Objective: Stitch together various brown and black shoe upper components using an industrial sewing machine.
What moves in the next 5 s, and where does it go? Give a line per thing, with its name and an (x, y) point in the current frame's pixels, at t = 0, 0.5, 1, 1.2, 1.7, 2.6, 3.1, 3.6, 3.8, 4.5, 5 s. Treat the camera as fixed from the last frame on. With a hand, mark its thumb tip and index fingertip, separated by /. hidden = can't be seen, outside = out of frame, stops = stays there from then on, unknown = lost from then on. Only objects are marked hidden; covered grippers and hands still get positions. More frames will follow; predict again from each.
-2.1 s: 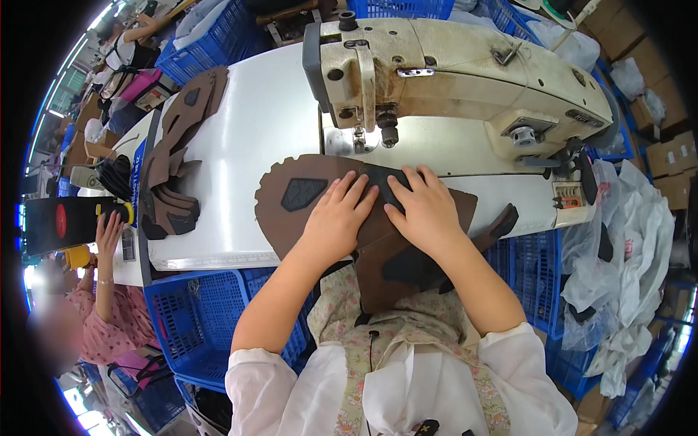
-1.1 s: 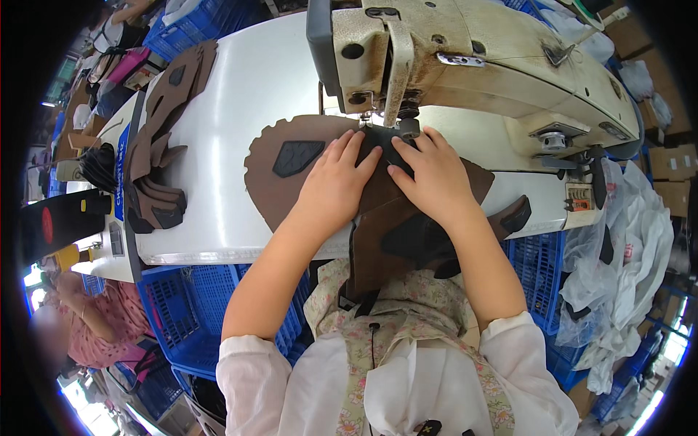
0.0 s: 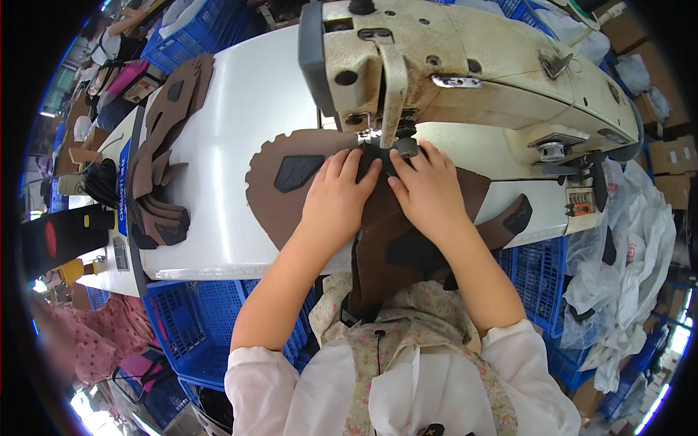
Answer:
brown and black shoe upper: (374, 205) (375, 208) (375, 209) (374, 208) (375, 204) (370, 199) (368, 192) (371, 189) (372, 188) (363, 180) (354, 174)
right hand: (393, 180)/(396, 157) (389, 178)/(393, 153) (389, 179)/(393, 154) (389, 179)/(393, 154) (403, 187)/(390, 173) (401, 182)/(389, 167) (399, 176)/(387, 159) (402, 190)/(393, 164) (401, 194)/(392, 168) (389, 188)/(385, 162) (370, 185)/(374, 158)

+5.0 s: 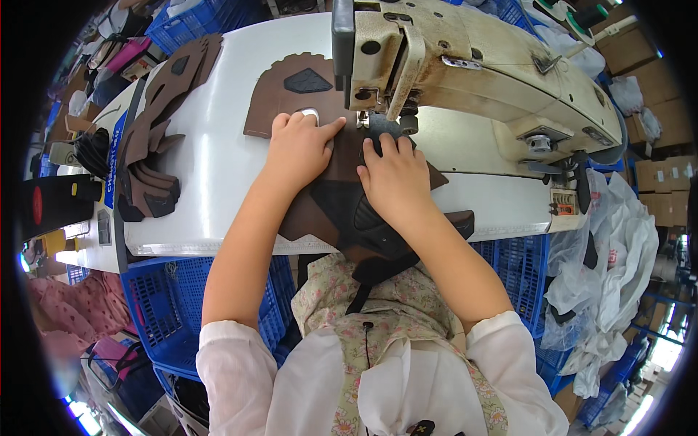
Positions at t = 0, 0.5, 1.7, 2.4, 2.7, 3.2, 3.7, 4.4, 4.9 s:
brown and black shoe upper: (349, 158) (350, 156) (354, 155) (355, 156) (358, 154) (358, 147) (359, 144) (358, 140) (352, 142)
left hand: (324, 140)/(340, 122) (326, 154)/(334, 129) (338, 162)/(337, 133) (337, 192)/(336, 150) (343, 185)/(336, 146) (345, 166)/(337, 135) (343, 160)/(338, 133) (345, 157)/(339, 132) (333, 134)/(340, 120)
right hand: (364, 170)/(369, 144) (372, 173)/(375, 155) (372, 166)/(374, 145) (377, 174)/(378, 152) (380, 164)/(379, 146) (380, 151)/(380, 137) (380, 147)/(376, 132) (380, 146)/(377, 130) (368, 155)/(376, 135)

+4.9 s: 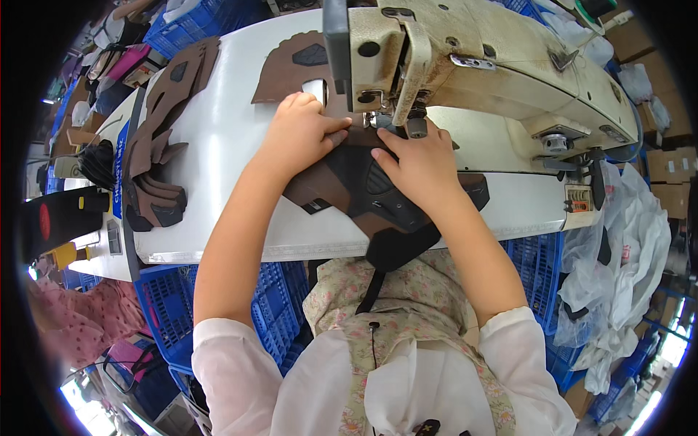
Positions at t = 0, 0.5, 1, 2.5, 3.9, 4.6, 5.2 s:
brown and black shoe upper: (360, 142) (359, 145) (353, 136) (356, 134) (359, 121) (352, 122) (348, 127)
left hand: (340, 134)/(347, 120) (336, 130)/(331, 115) (331, 211)/(352, 171) (317, 190)/(346, 163) (292, 153)/(323, 125) (293, 107)/(318, 97) (356, 176)/(376, 148)
right hand: (377, 155)/(385, 134) (379, 155)/(385, 145) (390, 154)/(384, 143) (390, 152)/(386, 140) (387, 148)/(390, 138) (361, 164)/(378, 139) (396, 155)/(381, 136)

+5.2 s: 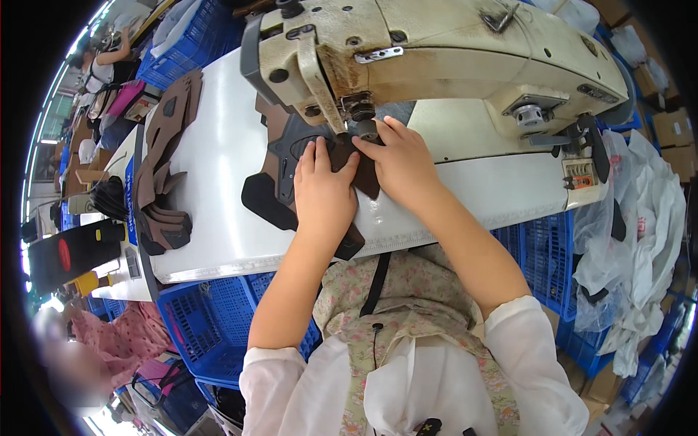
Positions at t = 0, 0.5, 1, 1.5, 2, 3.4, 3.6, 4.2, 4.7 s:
brown and black shoe upper: (327, 136) (328, 137) (327, 136) (328, 135) (327, 126) (331, 123) (328, 114) (340, 121) (335, 129)
left hand: (342, 182)/(357, 152) (330, 186)/(350, 168) (329, 186)/(352, 166) (331, 185)/(352, 166) (332, 172)/(353, 154) (340, 166)/(357, 153) (336, 164)/(355, 152) (308, 158)/(334, 141) (323, 169)/(333, 140)
right hand: (378, 156)/(361, 139) (383, 160)/(363, 143) (383, 159)/(365, 142) (385, 157)/(364, 141) (382, 145)/(364, 132) (404, 60)/(404, 50) (404, 62)/(407, 49) (443, 119)/(455, 99) (437, 147)/(428, 103)

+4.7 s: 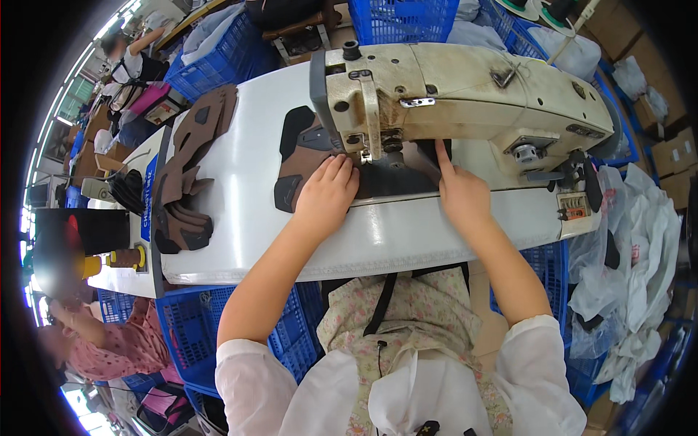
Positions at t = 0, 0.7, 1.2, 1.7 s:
left hand: (344, 193)/(356, 168) (354, 189)/(358, 168) (349, 193)/(365, 172) (329, 188)/(352, 173)
right hand: (445, 181)/(440, 141) (391, 192)/(381, 177) (392, 189)/(381, 175) (396, 185)/(381, 174)

